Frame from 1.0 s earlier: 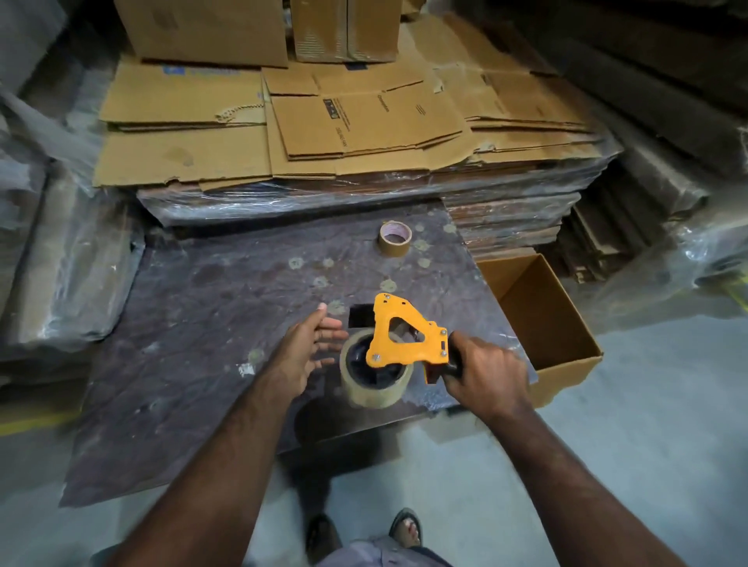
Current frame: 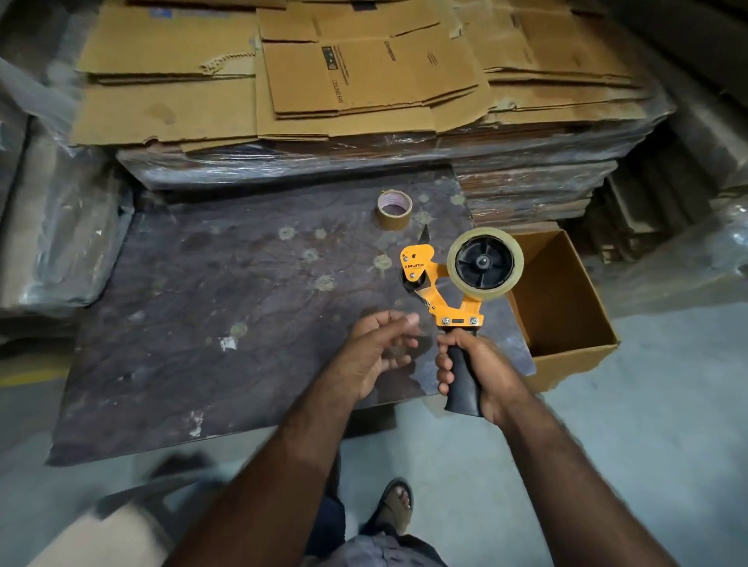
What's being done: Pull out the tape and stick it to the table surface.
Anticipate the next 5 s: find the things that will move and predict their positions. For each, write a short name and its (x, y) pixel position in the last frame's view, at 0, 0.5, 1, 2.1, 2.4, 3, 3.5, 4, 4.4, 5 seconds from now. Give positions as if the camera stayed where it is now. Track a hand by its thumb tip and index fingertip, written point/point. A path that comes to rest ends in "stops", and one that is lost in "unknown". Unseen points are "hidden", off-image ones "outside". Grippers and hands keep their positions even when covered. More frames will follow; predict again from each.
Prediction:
orange tape dispenser with clear tape roll: (459, 299) (443, 278) (444, 283) (469, 282) (480, 282) (500, 289) (444, 340) (480, 379) (475, 382) (483, 400)
left hand: (418, 319)/(415, 324) (342, 275)/(339, 267) (387, 272)/(416, 339) (390, 275)/(423, 344) (431, 284)/(464, 308) (445, 320)/(440, 320) (402, 297)/(405, 295) (437, 295)/(432, 295) (440, 315)/(448, 313) (436, 344)/(453, 322)
right hand: (435, 343)/(444, 352) (419, 327)/(428, 335) (421, 330)/(425, 339) (449, 334)/(450, 347) (456, 335)/(456, 346) (464, 332)/(456, 339) (431, 370)/(448, 398) (473, 411)/(485, 433) (475, 417)/(485, 436) (483, 434)/(495, 458)

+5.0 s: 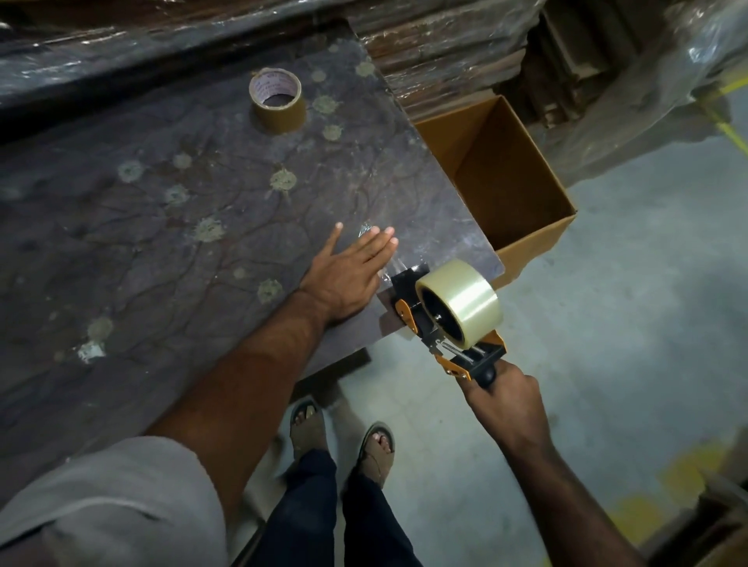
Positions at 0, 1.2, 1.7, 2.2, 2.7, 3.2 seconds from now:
orange tape dispenser with clear tape roll: (450, 324) (490, 370) (459, 416) (508, 361) (399, 141) (264, 94)
left hand: (378, 271)/(393, 236) (438, 310)/(396, 237) (434, 307)/(395, 234) (424, 300)/(394, 240) (311, 211)/(265, 172) (185, 158)/(149, 104)
right hand: (457, 365)/(476, 387) (462, 419)/(473, 429) (452, 465)/(458, 480) (496, 414)/(500, 435) (408, 242)/(417, 251) (332, 188)/(363, 139)

